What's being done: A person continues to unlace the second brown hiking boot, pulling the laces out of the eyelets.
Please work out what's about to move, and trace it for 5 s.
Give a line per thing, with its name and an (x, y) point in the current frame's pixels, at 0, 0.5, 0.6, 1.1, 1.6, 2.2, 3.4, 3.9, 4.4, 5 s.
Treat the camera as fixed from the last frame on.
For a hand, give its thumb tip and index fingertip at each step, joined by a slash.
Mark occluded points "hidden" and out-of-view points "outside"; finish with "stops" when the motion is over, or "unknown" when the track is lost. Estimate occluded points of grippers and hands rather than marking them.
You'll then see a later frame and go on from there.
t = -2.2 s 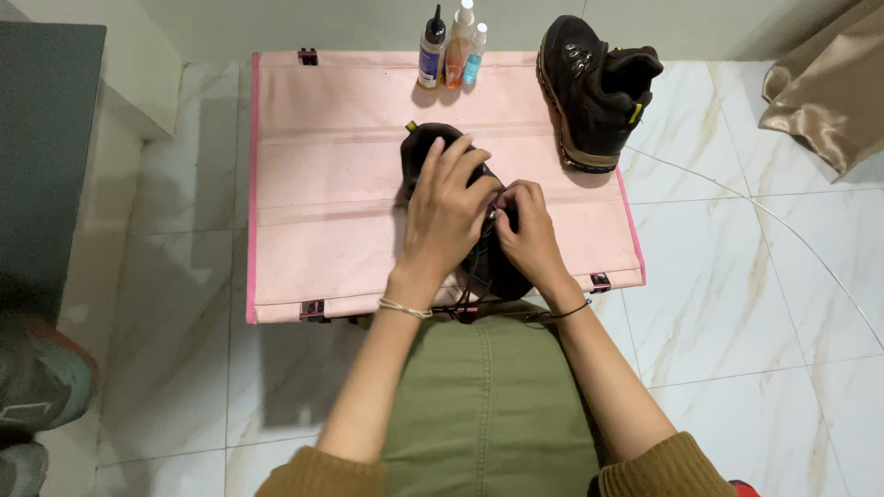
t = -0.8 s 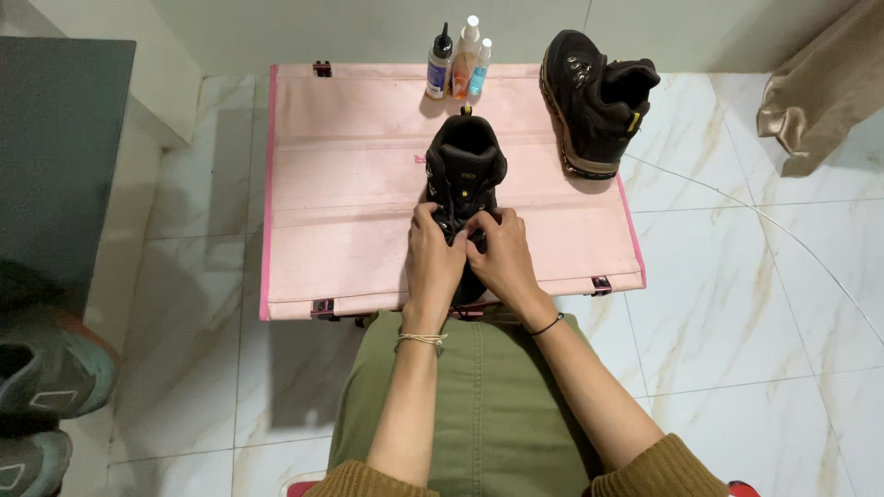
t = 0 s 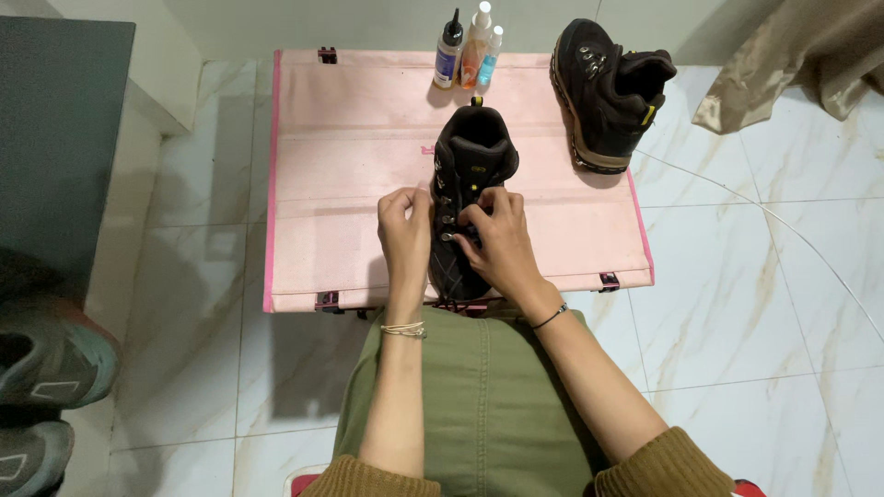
dark boot lace: (441, 217) (391, 182) (387, 167) (378, 196) (375, 187) (384, 183) (388, 194) (393, 196) (454, 223) (453, 227)
left hand: (423, 189)/(430, 206) (354, 176)/(358, 158) (365, 177)/(366, 165) (329, 192)/(321, 167) (402, 197)/(332, 191) (445, 222)/(434, 197) (448, 207)/(438, 212) stops
right hand: (458, 236)/(467, 226) (469, 247)/(479, 243) (466, 248)/(476, 238) (463, 242)/(476, 243) (452, 243)/(467, 238) (464, 241)/(473, 236) (461, 229)/(470, 224) (459, 232)/(469, 226) (473, 241)/(481, 239) (467, 247)/(479, 243)

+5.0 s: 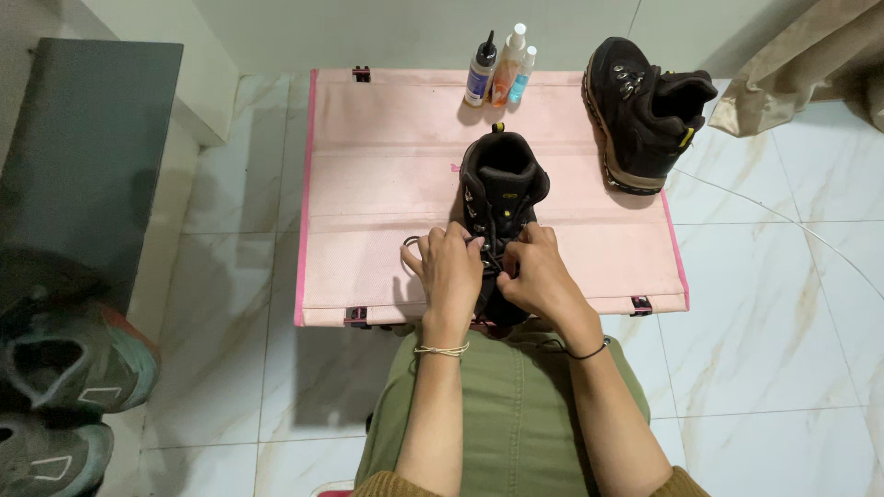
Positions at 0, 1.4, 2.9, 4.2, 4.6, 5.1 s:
dark boot lace: (486, 258) (480, 249) (449, 227) (430, 207) (428, 207) (409, 251)
left hand: (480, 241)/(467, 244) (473, 218)/(464, 228) (406, 205)/(419, 189) (461, 236)/(456, 208) (475, 246)/(463, 229) (479, 241)/(465, 249)
right hand: (499, 278)/(511, 274) (495, 276)/(507, 275) (497, 271)/(511, 276) (500, 276)/(511, 274) (489, 265)/(499, 261) (491, 271)/(504, 269)

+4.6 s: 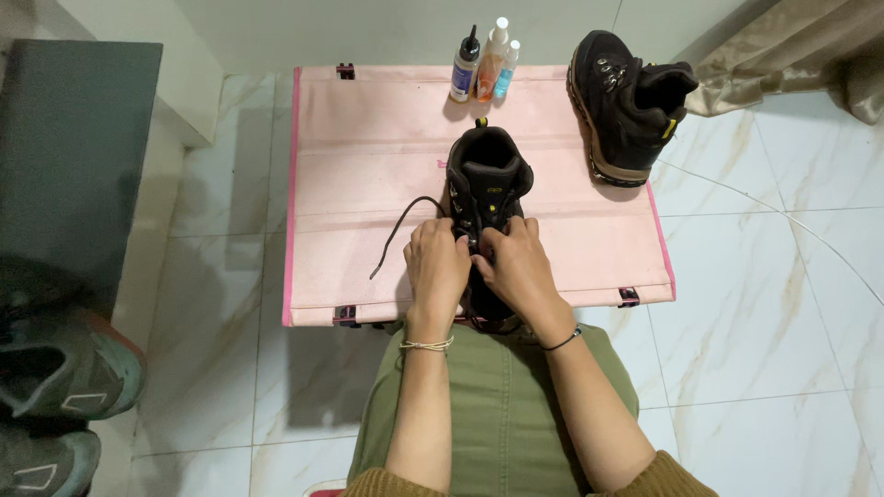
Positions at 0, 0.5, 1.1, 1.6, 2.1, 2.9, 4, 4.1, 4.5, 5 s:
dark boot lace: (417, 203) (399, 248) (396, 250) (397, 251) (398, 250) (394, 250) (476, 250) (476, 249) (479, 256) (475, 248)
left hand: (465, 241)/(453, 225) (469, 236)/(455, 245) (466, 229)/(458, 237) stops
right hand: (479, 260)/(490, 255) (482, 266)/(495, 264) (489, 275)/(498, 272) (486, 265)/(496, 263) (481, 261)/(490, 255) (482, 258)/(491, 257) (481, 262)/(491, 260) (478, 259)/(488, 255) (484, 272)/(495, 271) (477, 256)/(488, 253)

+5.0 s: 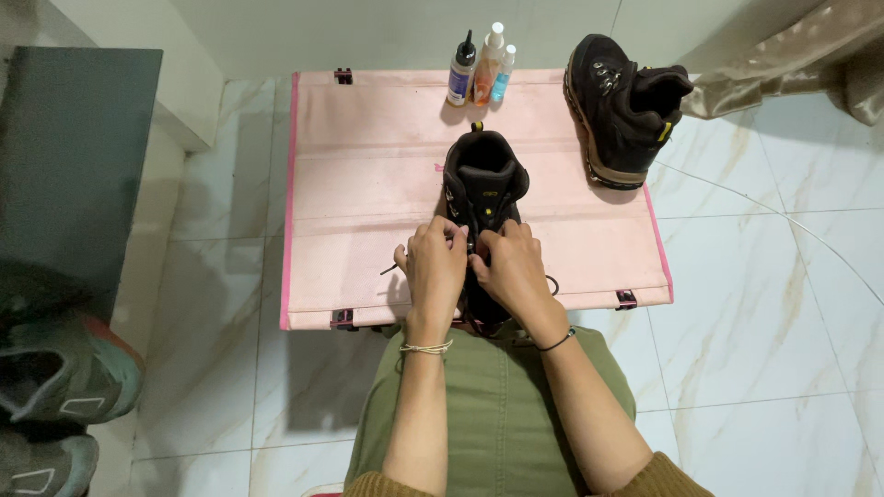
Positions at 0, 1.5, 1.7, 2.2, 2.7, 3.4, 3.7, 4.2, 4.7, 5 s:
right hand: (473, 260)/(484, 257) (479, 261)/(487, 260) (480, 278)/(492, 276) (474, 257)/(484, 254) (476, 268)/(487, 263) stops

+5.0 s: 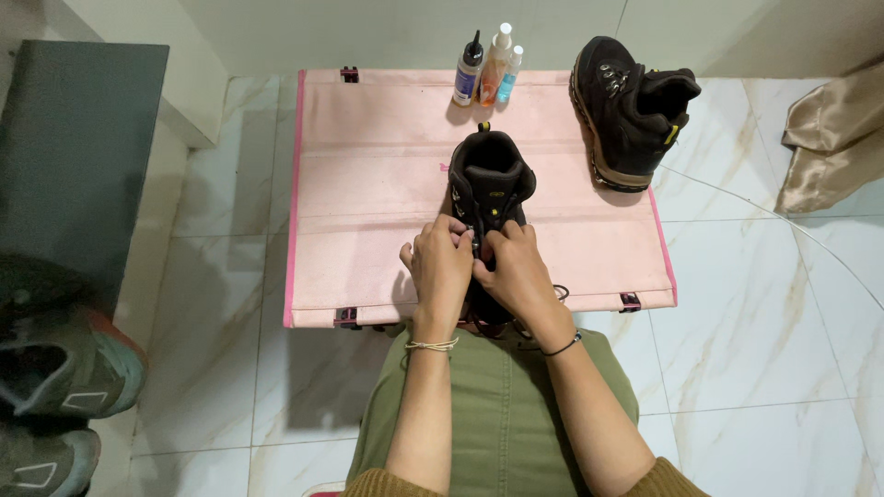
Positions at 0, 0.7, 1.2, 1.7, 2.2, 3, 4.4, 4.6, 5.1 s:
dark boot lace: (477, 247) (479, 244) (479, 243) (481, 248) (493, 245) (506, 251) stops
left hand: (470, 235)/(462, 233) (474, 237)/(466, 241) (473, 239)/(465, 242) (472, 228)/(468, 238) (475, 210)/(488, 208) (497, 268)/(487, 252) (491, 236)/(482, 234) (501, 239)/(489, 238) (492, 234)/(485, 233)
right hand: (479, 266)/(489, 262) (479, 276)/(491, 272) (480, 274)/(492, 271) (494, 256)/(506, 260) (517, 205)/(510, 206) (509, 252)/(519, 249) (509, 255)/(514, 262) (506, 258)/(513, 265) (513, 255)/(517, 263)

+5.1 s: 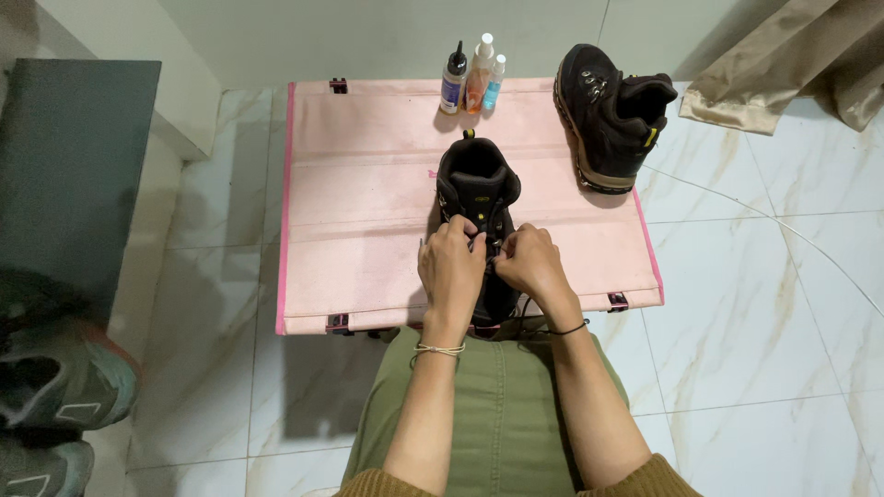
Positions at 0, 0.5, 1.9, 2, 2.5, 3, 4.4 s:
dark boot lace: (492, 251) (490, 255) (486, 266) (486, 262) (486, 269) (484, 247) (481, 250)
left hand: (480, 235)/(473, 234) (482, 225)/(481, 225) (481, 228)/(471, 247) (475, 217)/(472, 237) (491, 214)/(492, 208) (455, 198)/(466, 198) (450, 217)/(454, 216)

